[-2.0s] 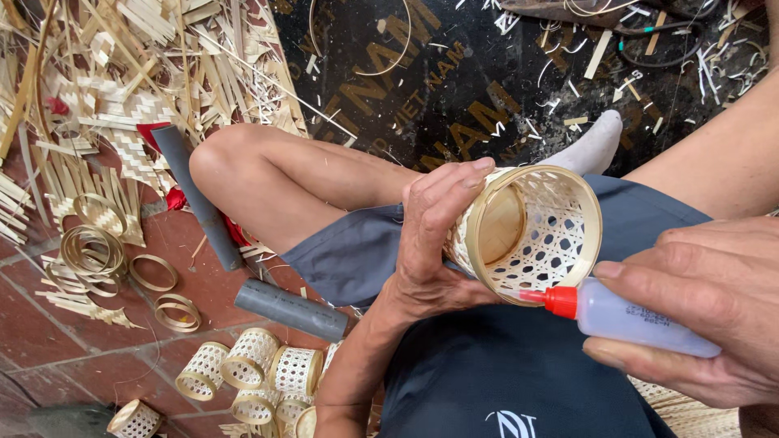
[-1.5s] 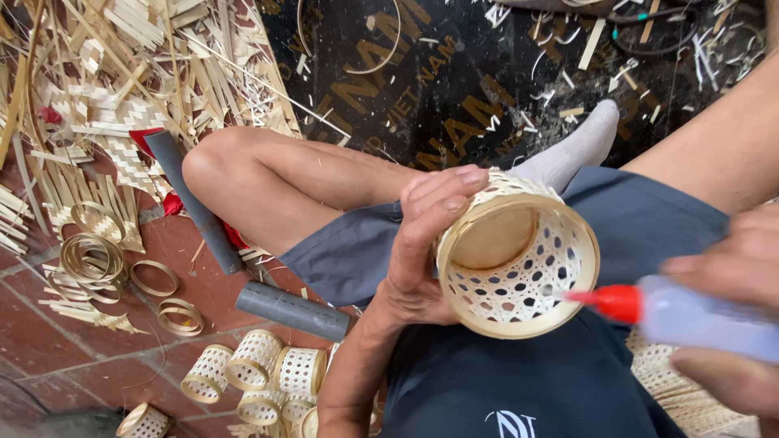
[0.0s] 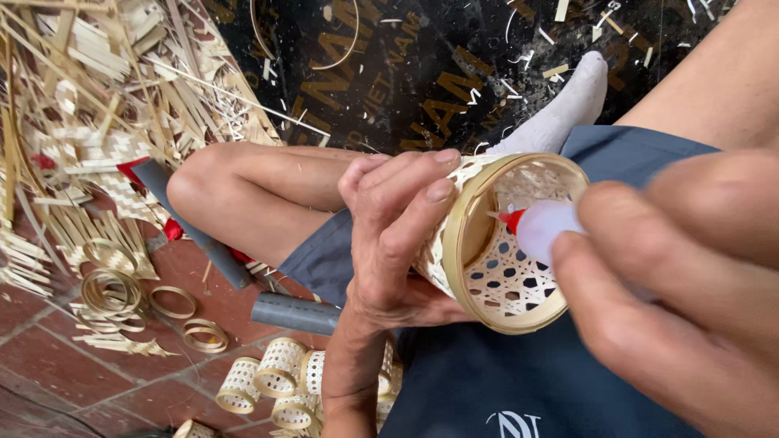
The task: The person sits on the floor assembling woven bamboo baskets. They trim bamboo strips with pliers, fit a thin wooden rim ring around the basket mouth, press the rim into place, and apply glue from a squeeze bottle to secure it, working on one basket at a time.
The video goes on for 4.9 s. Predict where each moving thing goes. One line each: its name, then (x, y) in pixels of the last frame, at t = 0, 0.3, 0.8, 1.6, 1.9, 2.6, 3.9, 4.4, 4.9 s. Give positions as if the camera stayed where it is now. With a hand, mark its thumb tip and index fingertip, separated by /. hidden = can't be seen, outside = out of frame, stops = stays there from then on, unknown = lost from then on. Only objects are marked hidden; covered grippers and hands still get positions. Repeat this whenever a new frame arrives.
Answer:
large woven bamboo basket: (505, 241) (528, 250) (541, 247) (525, 273) (523, 269) (371, 83) (442, 84) (417, 112) (401, 108)
glue squeeze bottle with red nozzle: (548, 231) hidden hidden (509, 227) (511, 218) (632, 178) (494, 154) (498, 93) (517, 71)
left hand: (511, 294)/(443, 191) (508, 299)/(450, 201) (491, 277)/(438, 224) (507, 299)/(454, 210) (512, 298)/(455, 206) (301, 146)/(388, 72) (431, 110)/(506, 81) (365, 137)/(460, 84) (355, 147)/(436, 86)
right hand: (601, 310)/(543, 229) (591, 320)/(537, 239) (575, 291)/(529, 252) (628, 311)/(561, 254) (590, 322)/(543, 255) (611, 228)/(606, 165) (509, 182)/(489, 117) (516, 128)/(522, 46) (523, 121)/(534, 33)

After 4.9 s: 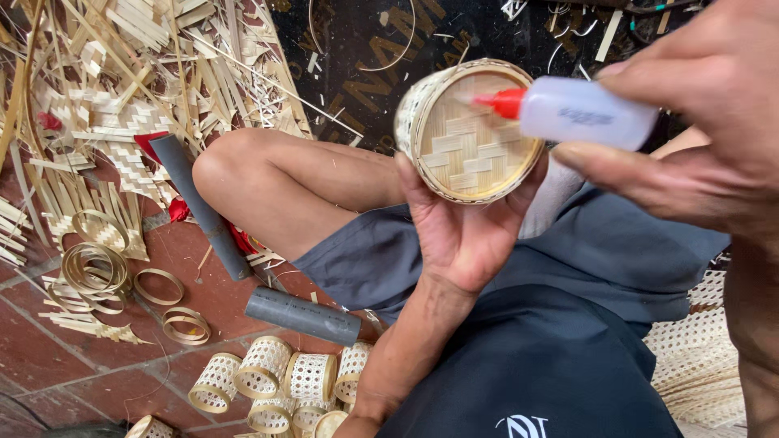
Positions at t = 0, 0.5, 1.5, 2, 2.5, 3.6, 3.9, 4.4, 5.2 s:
large woven bamboo basket: (469, 131) (438, 129) (488, 88) (488, 70) (488, 70) (184, 318) outside (211, 364) hidden
glue squeeze bottle with red nozzle: (575, 113) (602, 123) hidden hidden hidden hidden hidden hidden hidden
left hand: (397, 159)/(479, 112) (380, 181)/(437, 103) (461, 140)/(414, 69) (413, 119)/(409, 106) (456, 126)/(445, 117) (190, 356)/(177, 360) outside (203, 397)/(198, 397) (363, 81)/(359, 63)
right hand: (570, 159)/(599, 83) (600, 149)/(636, 97) outside unknown

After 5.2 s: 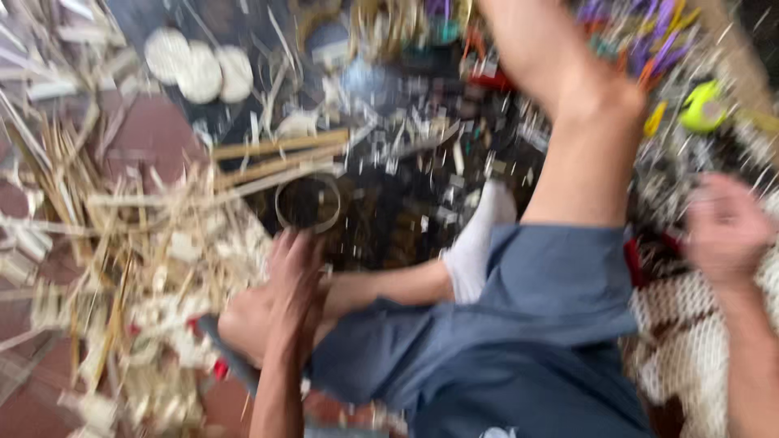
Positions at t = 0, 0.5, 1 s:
thin open bamboo rim ring: (307, 203) (307, 203) (348, 197)
left hand: (319, 243)/(313, 234) (333, 222)/(331, 216) (336, 222)/(338, 215)
right hand: (694, 197)/(695, 187) (643, 208)/(636, 215) (605, 198)/(605, 189)

